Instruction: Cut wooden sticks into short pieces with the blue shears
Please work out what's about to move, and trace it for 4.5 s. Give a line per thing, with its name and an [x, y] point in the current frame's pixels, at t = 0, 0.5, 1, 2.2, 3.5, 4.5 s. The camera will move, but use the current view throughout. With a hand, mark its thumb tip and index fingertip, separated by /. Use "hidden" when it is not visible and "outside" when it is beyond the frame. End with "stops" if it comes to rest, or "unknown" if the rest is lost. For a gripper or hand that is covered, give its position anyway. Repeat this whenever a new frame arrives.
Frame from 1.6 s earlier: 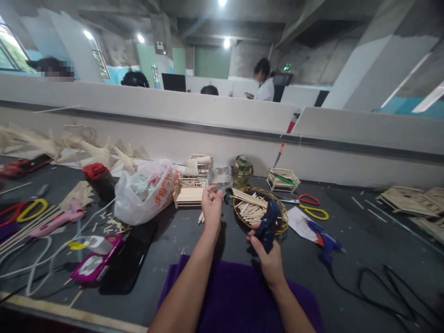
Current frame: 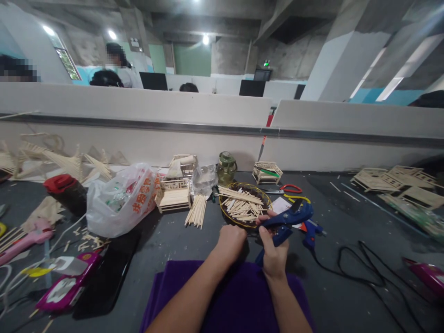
blue shears: [284, 223] [282, 222] [291, 223] [279, 220] [294, 222] [240, 227]
left hand: [243, 236]/[241, 240] [246, 237]/[244, 240] [246, 220]/[247, 222] [251, 213]/[247, 210] [250, 213]/[251, 213] [235, 210]/[237, 213]
right hand: [262, 227]/[271, 213] [261, 226]/[269, 213] [270, 224]/[277, 213] [260, 225]/[266, 215] [276, 222]/[281, 214] [247, 242]/[247, 223]

